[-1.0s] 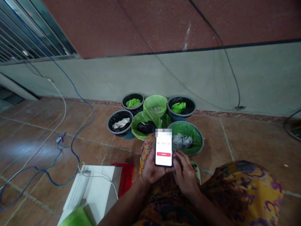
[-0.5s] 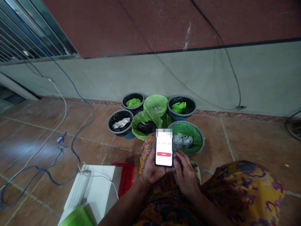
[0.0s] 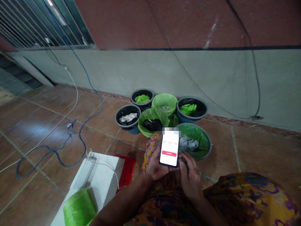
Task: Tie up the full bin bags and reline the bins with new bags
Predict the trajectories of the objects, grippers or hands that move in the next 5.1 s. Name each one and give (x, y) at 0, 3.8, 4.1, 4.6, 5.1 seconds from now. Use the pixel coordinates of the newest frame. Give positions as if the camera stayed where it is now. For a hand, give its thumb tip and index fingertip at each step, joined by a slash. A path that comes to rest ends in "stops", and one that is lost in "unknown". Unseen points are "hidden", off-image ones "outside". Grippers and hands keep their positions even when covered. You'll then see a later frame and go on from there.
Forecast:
smartphone: (169, 148) (102, 175) (102, 175) (101, 179) (102, 177)
right hand: (182, 163)/(180, 154) (110, 175)/(115, 180) (110, 177)/(115, 179) (107, 181)/(114, 183) (108, 180)/(115, 182)

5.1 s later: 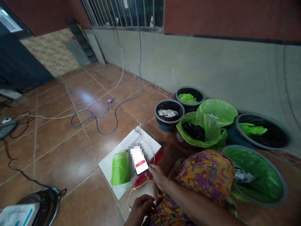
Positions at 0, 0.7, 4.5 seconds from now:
green drawstring bin bag with grey rubbish: (254, 176) (254, 176) (241, 170)
left hand: (155, 201)/(154, 204) (149, 181)/(148, 176) (229, 161)/(223, 159)

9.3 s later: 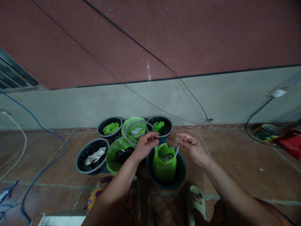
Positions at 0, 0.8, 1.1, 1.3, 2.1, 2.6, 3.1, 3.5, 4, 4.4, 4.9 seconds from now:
green drawstring bin bag with grey rubbish: (165, 164) (163, 166) (166, 167) (166, 167) (167, 171) (164, 169) (167, 169) (168, 170) (166, 167) stops
left hand: (160, 141)/(160, 135) (159, 140)/(163, 132) (168, 156)/(171, 155) (165, 151)/(167, 156) (169, 163)/(172, 167) (166, 153)/(167, 158) (165, 160)/(169, 160) (168, 158)/(170, 160) (164, 155)/(167, 157) (161, 155)/(160, 159) (167, 156)/(167, 156)
right hand: (177, 140)/(175, 137) (162, 147)/(164, 151) (165, 143)/(167, 148) (169, 143)/(168, 143) (168, 153)/(171, 160) (166, 155)/(169, 160) (170, 155)/(168, 159) unknown

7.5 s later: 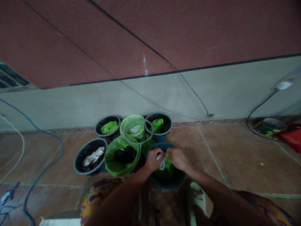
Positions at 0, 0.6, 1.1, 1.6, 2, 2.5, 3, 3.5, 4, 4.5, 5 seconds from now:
green drawstring bin bag with grey rubbish: (166, 169) (165, 167) (166, 170) (166, 169) (166, 172) (169, 164) (168, 161) (166, 163) (165, 162) (165, 161) (165, 158)
grey plastic bin rim ring: (139, 131) (139, 131) (139, 131) (139, 131) (139, 131) (139, 131) (139, 131) (139, 131) (151, 131) (151, 124) (151, 116)
blue bin with black liner and green rubbish: (159, 125) (159, 125) (159, 125) (159, 125) (159, 125) (159, 125) (160, 126) (177, 124) stops
left hand: (165, 155)/(164, 157) (159, 154)/(160, 156) (166, 162)/(165, 152) (164, 158)/(165, 160) (166, 166)/(164, 153) (164, 159)/(165, 159) (162, 158)/(162, 156) (158, 156)/(155, 149) unknown
right hand: (169, 153)/(167, 157) (171, 156)/(167, 154) (168, 155)/(164, 155) (168, 157)/(164, 150) (169, 162)/(164, 155) (169, 138)/(166, 141) (166, 130)/(163, 135) (176, 132)/(172, 134) (145, 141)/(145, 140) unknown

